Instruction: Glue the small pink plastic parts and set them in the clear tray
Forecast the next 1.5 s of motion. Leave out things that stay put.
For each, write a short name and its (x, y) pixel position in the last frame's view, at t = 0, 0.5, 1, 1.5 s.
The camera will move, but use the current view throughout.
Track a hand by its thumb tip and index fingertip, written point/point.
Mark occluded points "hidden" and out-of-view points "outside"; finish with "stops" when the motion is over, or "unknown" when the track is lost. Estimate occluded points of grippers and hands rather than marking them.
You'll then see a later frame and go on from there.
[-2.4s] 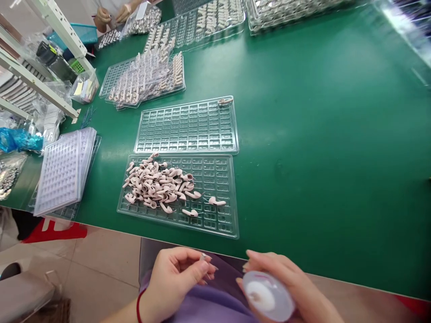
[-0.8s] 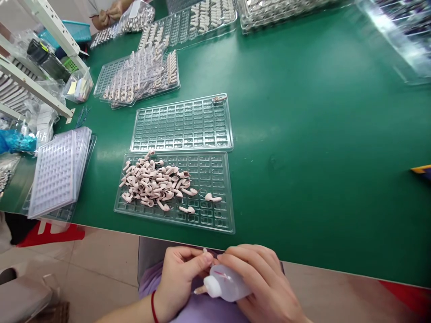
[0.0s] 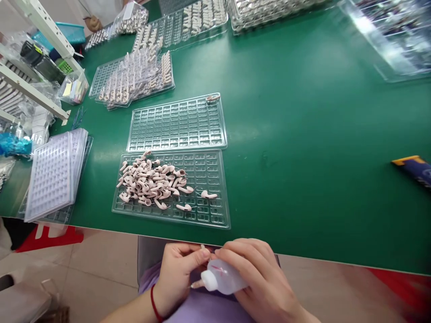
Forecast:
translucent glue bottle with needle tip: (225, 276) (238, 301) (264, 301) (312, 225)
small pink earbud shell: (204, 251) (210, 265) (219, 265) (209, 108)
left hand: (212, 252)/(212, 262) (213, 265)/(216, 262) (225, 274)/(218, 265) (203, 115)/(210, 113)
right hand: (234, 258)/(217, 258) (236, 273)/(227, 274) (248, 266)/(253, 268) (272, 214)/(289, 211)

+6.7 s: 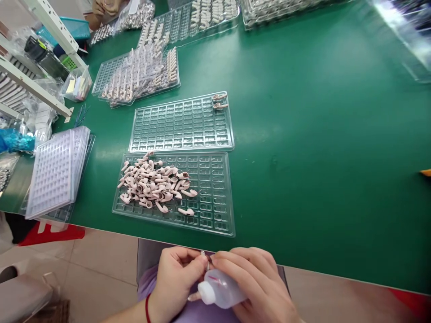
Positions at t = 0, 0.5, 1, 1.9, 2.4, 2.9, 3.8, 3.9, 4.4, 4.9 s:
translucent glue bottle with needle tip: (224, 289) (225, 287) (225, 287) outside outside outside outside outside (297, 316) (309, 238)
small pink earbud shell: (204, 257) (205, 256) (204, 257) (212, 280) (214, 281) (217, 280) (223, 281) (223, 282) (224, 279) (210, 130)
left hand: (210, 254)/(209, 267) (211, 254)/(211, 270) (210, 253)/(213, 268) (220, 282)/(225, 296) (222, 281)/(228, 299) (225, 281)/(229, 293) (230, 285)/(232, 297) (231, 286)/(232, 298) (234, 289)/(226, 279) (207, 133)/(213, 135)
right hand: (229, 267)/(215, 265) (232, 266)/(215, 263) (233, 266)/(216, 264) (235, 300)/(231, 297) (240, 300)/(233, 304) (238, 298)/(235, 302) (242, 301)/(237, 307) (243, 300)/(234, 304) (259, 274)/(272, 275) (283, 224)/(289, 220)

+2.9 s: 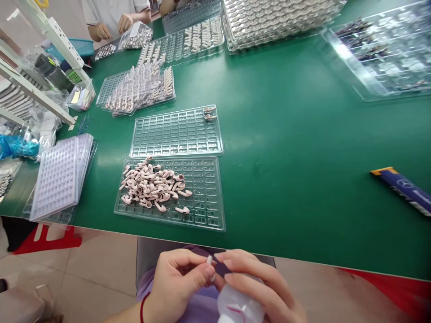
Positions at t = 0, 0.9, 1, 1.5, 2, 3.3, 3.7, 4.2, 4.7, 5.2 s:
translucent glue bottle with needle tip: (240, 305) (243, 303) (243, 304) (277, 293) (286, 228) (316, 229) (308, 229) (310, 231) (250, 259) (246, 268)
small pink earbud shell: (210, 265) (215, 265) (215, 266) (216, 265) (203, 138) (211, 126) stops
small pink earbud shell: hidden hidden hidden hidden hidden hidden hidden (171, 217) (208, 254) (209, 261)
left hand: (217, 266)/(222, 279) (222, 271)/(225, 283) (222, 271)/(224, 284) (225, 275)/(220, 268) (201, 140)/(206, 142) (179, 184)/(186, 181) (159, 197)/(159, 189) (173, 215)/(181, 218) (206, 275)/(205, 264) (208, 265)/(211, 264)
right hand: (229, 282)/(226, 283) (233, 285)/(228, 288) (233, 284)/(225, 286) (247, 261)/(257, 260) (265, 217)/(270, 214) (281, 219)/(295, 215) (276, 218)/(288, 213) (273, 222)/(286, 218) (211, 251)/(221, 247) (212, 261)/(220, 256)

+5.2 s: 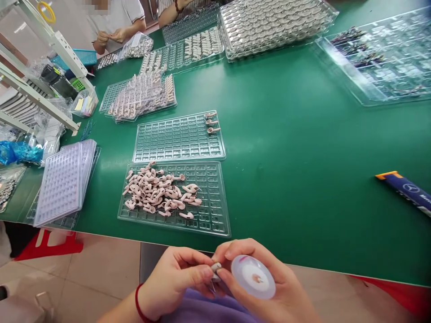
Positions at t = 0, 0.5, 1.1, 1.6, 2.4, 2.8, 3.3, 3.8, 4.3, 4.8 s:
translucent glue bottle with needle tip: (254, 276) (244, 268) (246, 277) (246, 278) (255, 274) (216, 287) (213, 284) (211, 282) (223, 293) (259, 284)
small pink earbud shell: (215, 268) (186, 241) (187, 237) (187, 237) (187, 243) (194, 256) (194, 255) (194, 253) (195, 261) (199, 249)
left hand: (215, 273)/(218, 272) (182, 247)/(187, 240) (182, 243)/(188, 237) (183, 242)/(189, 238) (184, 251)/(190, 243) (200, 260)/(203, 266) (202, 256)/(200, 266) (201, 255)/(201, 265) (202, 268)/(202, 266) (207, 259)/(202, 252)
right hand: (219, 268)/(227, 264) (237, 273)/(235, 250) (241, 280)/(231, 249) (241, 280)/(232, 252) (244, 278)/(239, 250) (219, 269)/(206, 266) (218, 267)/(204, 265) (217, 266)/(203, 263) (221, 270)/(210, 268) (238, 267)/(241, 259)

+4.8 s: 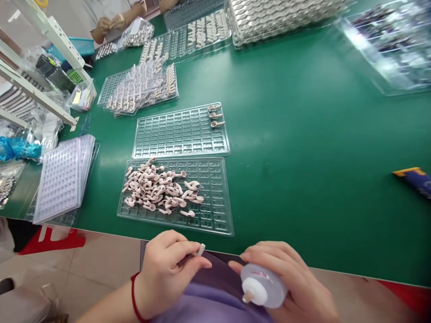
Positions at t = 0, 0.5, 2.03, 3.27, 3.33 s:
translucent glue bottle with needle tip: (263, 286) (282, 284) hidden (269, 227) (269, 230)
small pink earbud shell: (201, 249) (216, 250) (217, 134) stops
small pink earbud shell: hidden hidden (180, 171) (210, 226) (212, 228)
left hand: (208, 259)/(204, 251) (230, 261)/(219, 251) (178, 177)/(180, 172) (201, 228)/(205, 222) (205, 226)/(210, 220)
right hand: (241, 267)/(244, 260) (252, 267)/(261, 262) unknown

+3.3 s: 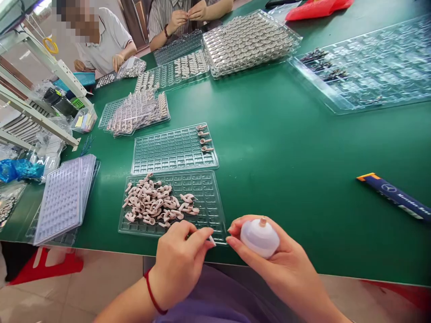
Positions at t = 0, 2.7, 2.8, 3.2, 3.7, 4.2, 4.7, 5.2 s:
translucent glue bottle with needle tip: (260, 238) hidden hidden (235, 285) (223, 289) (212, 294) (212, 292) (209, 291)
small pink earbud shell: (211, 240) (183, 256) (183, 256) (183, 257) (192, 269) stops
left hand: (204, 238)/(209, 232) (188, 261)/(188, 265) (188, 262)/(188, 266) (187, 261)/(188, 266) (194, 269)/(198, 278) (201, 273)/(204, 286) (202, 268)/(203, 292) (201, 267)/(202, 295)

